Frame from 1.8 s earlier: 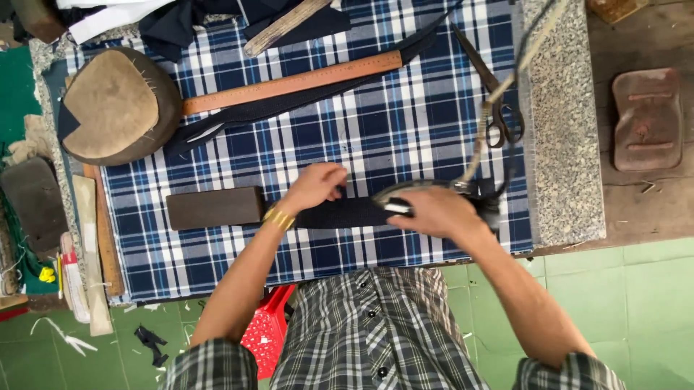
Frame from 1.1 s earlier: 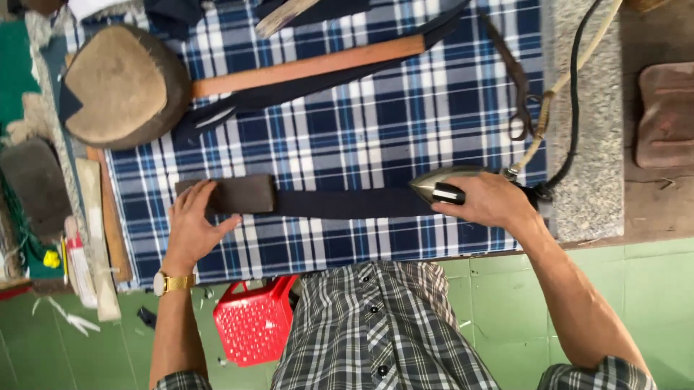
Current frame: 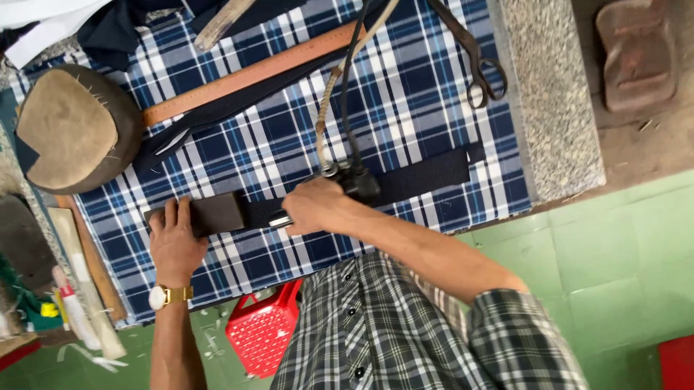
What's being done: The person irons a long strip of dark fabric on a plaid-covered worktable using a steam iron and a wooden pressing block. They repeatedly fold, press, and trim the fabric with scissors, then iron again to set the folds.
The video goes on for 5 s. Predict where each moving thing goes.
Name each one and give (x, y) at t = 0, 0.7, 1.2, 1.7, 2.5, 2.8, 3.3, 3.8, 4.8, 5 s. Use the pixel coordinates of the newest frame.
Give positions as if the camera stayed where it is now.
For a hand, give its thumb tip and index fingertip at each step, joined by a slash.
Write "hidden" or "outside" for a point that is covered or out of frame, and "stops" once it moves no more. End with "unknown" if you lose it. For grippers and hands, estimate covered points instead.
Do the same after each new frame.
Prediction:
steam iron: (325, 198) (450, 161) (500, 154) (619, 127) (657, 57) (662, 55) stops
dark wooden pressing block: (195, 218) (237, 217) (385, 184) (424, 168) (417, 161) (317, 97) stops
long dark fabric strip: (380, 187) (380, 187) (380, 187) (380, 187) (380, 187) (380, 187) (308, 208) (276, 162) (308, 178) (309, 177)
left hand: (203, 240)/(185, 200) (244, 239)/(230, 198) (390, 204)/(383, 165) (427, 187)/(426, 144) (424, 182)/(413, 137) (318, 115)/(316, 90) (217, 220)/(216, 200) (183, 207)/(173, 194) (288, 213)/(275, 187) (289, 212)/(276, 187)
right hand: (292, 233)/(306, 223) (416, 171)/(428, 172) (471, 153)/(484, 151) (609, 83)/(640, 98) (662, 35)/(674, 21) (485, 130)/(485, 116) (428, 165)/(421, 152) (446, 143)/(439, 138) (405, 187)/(413, 160) (440, 188)/(455, 162)

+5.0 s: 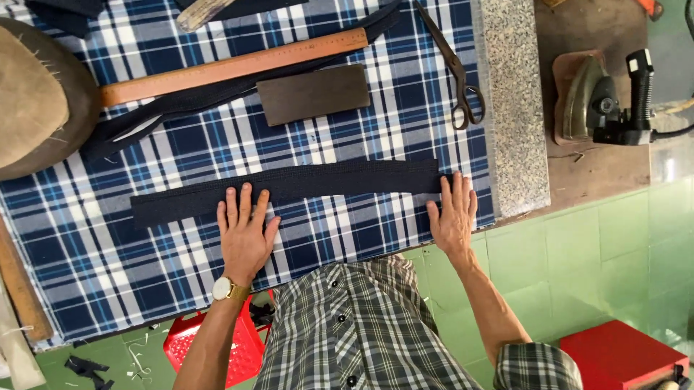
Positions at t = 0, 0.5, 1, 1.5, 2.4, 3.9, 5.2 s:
large tailor's scissors: (457, 71) (456, 70) (468, 82) (512, 171) (486, 175) (461, 171) (430, 168)
left hand: (280, 218)/(267, 190) (303, 223)/(280, 197) (422, 216)/(399, 196) (430, 206)/(411, 187) stops
right hand: (428, 202)/(443, 178) (465, 124)/(467, 107) (484, 125)/(479, 94) (552, 185)/(524, 179) (521, 196)/(501, 174) (493, 192)/(482, 177) (457, 190)/(451, 177)

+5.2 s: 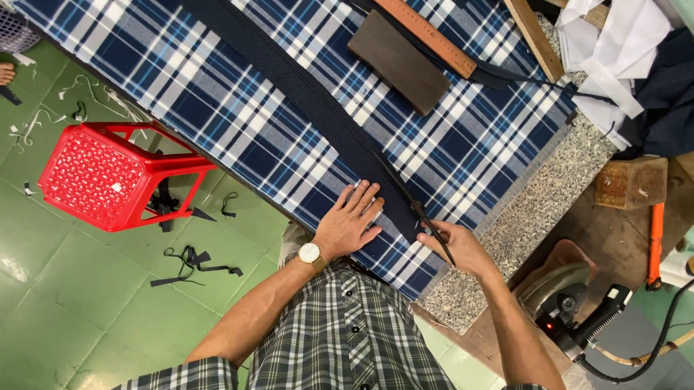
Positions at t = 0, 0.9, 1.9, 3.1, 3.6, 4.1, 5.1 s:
large tailor's scissors: (415, 207) (404, 187) (394, 175) (372, 148) (366, 141) (359, 134) (350, 122)
left hand: (385, 228)/(385, 199) (318, 149)/(313, 114) (316, 149)/(312, 114) (315, 149)/(312, 115) (314, 150)/(311, 116) (313, 149)/(310, 116) (248, 83)/(239, 49)
right hand: (419, 236)/(423, 228) (405, 212)/(414, 206) (401, 207)/(407, 199) (374, 175)/(386, 171) (369, 169)/(381, 168) (361, 161)/(372, 159) (348, 145)/(363, 146)

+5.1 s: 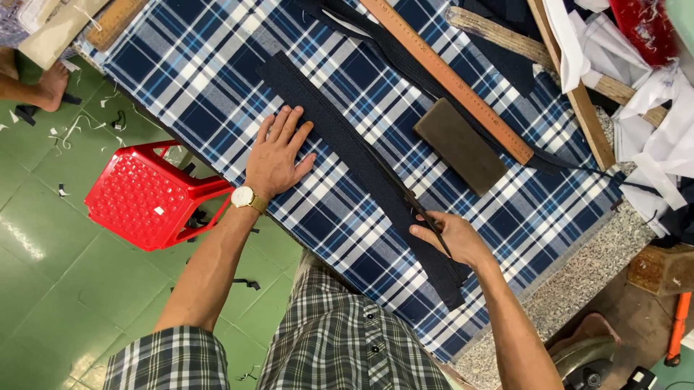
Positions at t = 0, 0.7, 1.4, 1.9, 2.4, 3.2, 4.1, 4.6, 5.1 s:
large tailor's scissors: (411, 199) (400, 187) (389, 177) (377, 163) (370, 154) (356, 140) (348, 132) (341, 123) (336, 117)
right hand: (410, 225)/(419, 220) (399, 216)/(409, 210) (388, 204)/(399, 201) (377, 193)/(388, 189) (366, 184)/(384, 180) (350, 168)/(370, 166) (345, 161)/(361, 162) (338, 152)/(357, 153) (332, 149)/(354, 148)

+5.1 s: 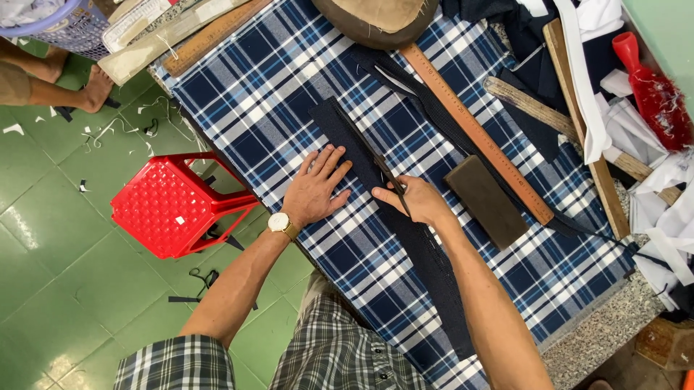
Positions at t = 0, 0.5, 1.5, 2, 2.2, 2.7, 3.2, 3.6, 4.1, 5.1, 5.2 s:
long dark fabric strip: (403, 223) (403, 223) (403, 223) (403, 223) (403, 223) (402, 223) (397, 221) (396, 220) (402, 228) (409, 234) (411, 235)
large tailor's scissors: (380, 161) (385, 154) (540, 344) (548, 299) (548, 310) (553, 312) stops
thin dark fabric offcut: hidden hidden (404, 181) (195, 337) (213, 336) hidden hidden hidden hidden hidden hidden
left hand: (353, 191)/(352, 162) (352, 192)/(351, 162) (400, 173)/(390, 175) (189, 330)/(174, 320) (197, 290)/(189, 277) (360, 166)/(383, 148) (348, 163)/(362, 143) (346, 159)/(356, 141) (348, 130)/(359, 136) (455, 316)/(463, 307) (456, 314)/(462, 307)
right hand: (374, 190)/(390, 190) (376, 191)/(394, 181) (518, 357)/(528, 349) (520, 322)/(539, 320) (521, 337)/(544, 327) (463, 330)/(481, 325) (453, 328)/(466, 325) (454, 332)/(467, 326) (485, 334)/(490, 333) (469, 328)/(483, 322) (468, 331)/(483, 324)

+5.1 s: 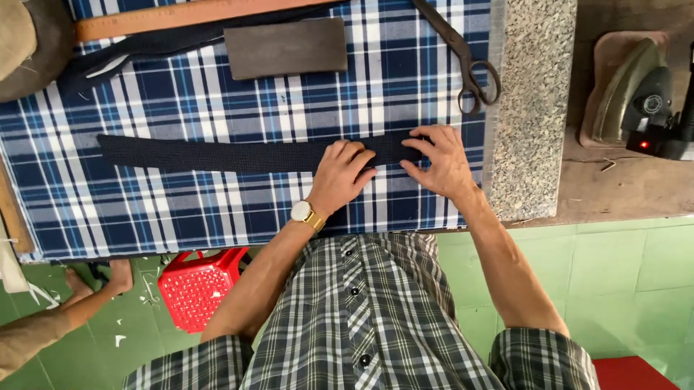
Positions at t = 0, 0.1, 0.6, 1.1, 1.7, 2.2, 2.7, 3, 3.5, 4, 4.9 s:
steam iron: (646, 103) (646, 103) (646, 103) (646, 103) (646, 103) (646, 103) (646, 103) (646, 103) (646, 103) (654, 109) (532, 181)
left hand: (377, 168)/(374, 154) (375, 166)/(374, 155) (372, 154)/(375, 147) (365, 156)/(375, 154) (366, 155)/(374, 155) (367, 160)/(374, 156) (367, 160)/(374, 155) (368, 160)/(375, 153) (370, 162)/(376, 153) (369, 164)/(376, 154) (364, 167)/(373, 154)
right hand: (404, 161)/(404, 144) (405, 163)/(406, 145) (413, 146)/(413, 145) (416, 148)/(415, 148) (418, 149)/(415, 149) (419, 147)/(417, 148) (417, 151)/(415, 148) (418, 149)/(417, 148) (492, 129)/(490, 115) (676, 79)/outside (515, 166)/(533, 139)

